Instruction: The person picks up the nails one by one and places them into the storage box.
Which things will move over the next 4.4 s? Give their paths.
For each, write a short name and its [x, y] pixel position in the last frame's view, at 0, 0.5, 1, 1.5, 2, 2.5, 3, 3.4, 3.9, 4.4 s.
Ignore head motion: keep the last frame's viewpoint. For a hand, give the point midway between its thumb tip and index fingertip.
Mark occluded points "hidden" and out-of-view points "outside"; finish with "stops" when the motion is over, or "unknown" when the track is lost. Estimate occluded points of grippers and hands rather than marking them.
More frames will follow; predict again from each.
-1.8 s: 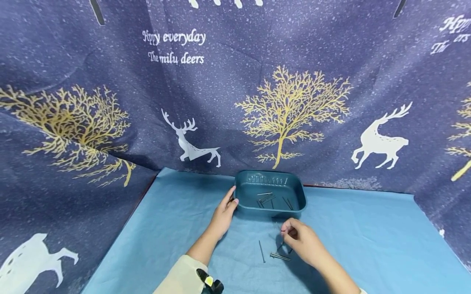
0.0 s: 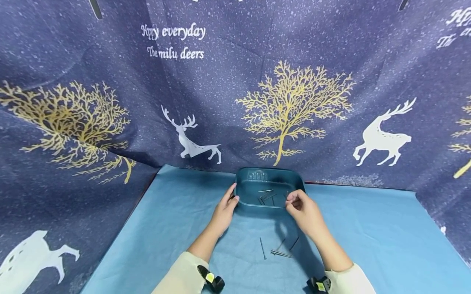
dark metal nail: [288, 200] [289, 194] [274, 199] stops
right hand: [286, 203] [287, 197] [287, 189] [288, 191] [287, 197] [285, 204] [284, 207] [283, 215] [282, 224] [281, 237]

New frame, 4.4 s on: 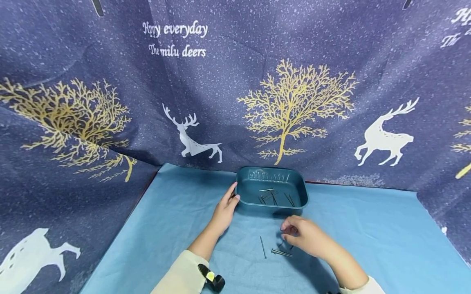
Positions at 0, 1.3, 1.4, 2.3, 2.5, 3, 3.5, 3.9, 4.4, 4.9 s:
dark metal nail: [282, 252] [277, 249] [277, 249] [277, 245] [278, 244] [279, 236] [278, 231] [278, 224] [279, 218] [280, 210]
right hand: [282, 236] [281, 254] [280, 254] [281, 249] [281, 247] [281, 240] [279, 234] [279, 229] [279, 223] [280, 213]

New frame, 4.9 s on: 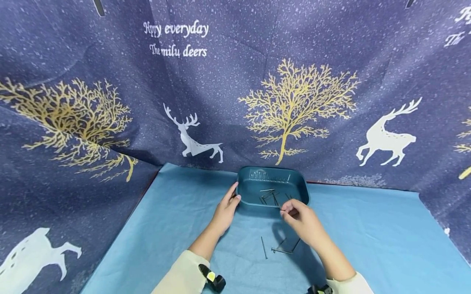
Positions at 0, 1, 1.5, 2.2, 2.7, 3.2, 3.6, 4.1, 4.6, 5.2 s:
dark metal nail: [281, 210] [285, 194] [285, 192] [279, 197] stops
right hand: [281, 214] [284, 196] [284, 193] [289, 189] [288, 191] [285, 199] [285, 202] [284, 207] [282, 213] [281, 226]

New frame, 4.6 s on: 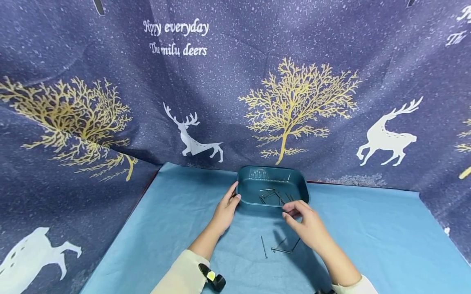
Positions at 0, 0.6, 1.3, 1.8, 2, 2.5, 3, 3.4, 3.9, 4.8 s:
dark metal nail: [281, 251] [281, 251] [281, 251] [278, 249] [278, 249] [278, 249] [277, 247] [278, 240] [279, 234] [284, 221]
right hand: [282, 213] [281, 225] [279, 246] [280, 252] [280, 252] [279, 252] [279, 249] [278, 244] [278, 239] [284, 226]

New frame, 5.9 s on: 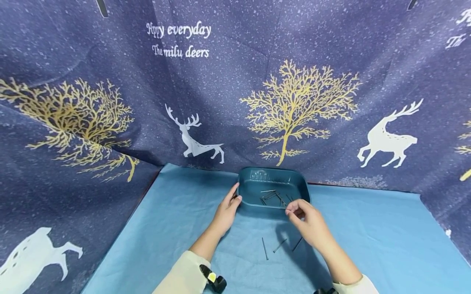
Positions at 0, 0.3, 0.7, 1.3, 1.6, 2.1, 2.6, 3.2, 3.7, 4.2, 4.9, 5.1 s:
dark metal nail: [286, 209] [287, 206] [288, 202] [289, 196] [288, 194] [286, 192] [281, 198] stops
right hand: [286, 213] [287, 210] [287, 205] [288, 198] [286, 195] [285, 193] [287, 185] [288, 188] [288, 192] [288, 196] [290, 202] [289, 206]

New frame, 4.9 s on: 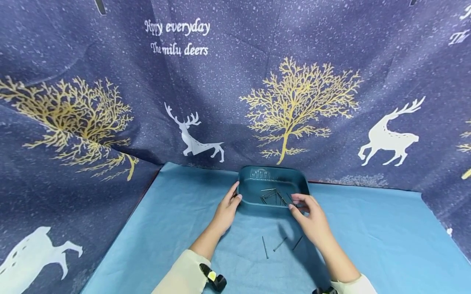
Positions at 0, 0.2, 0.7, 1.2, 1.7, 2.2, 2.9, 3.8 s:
right hand: [290, 201] [290, 205] [289, 211] [290, 222] [293, 236] [296, 246] stops

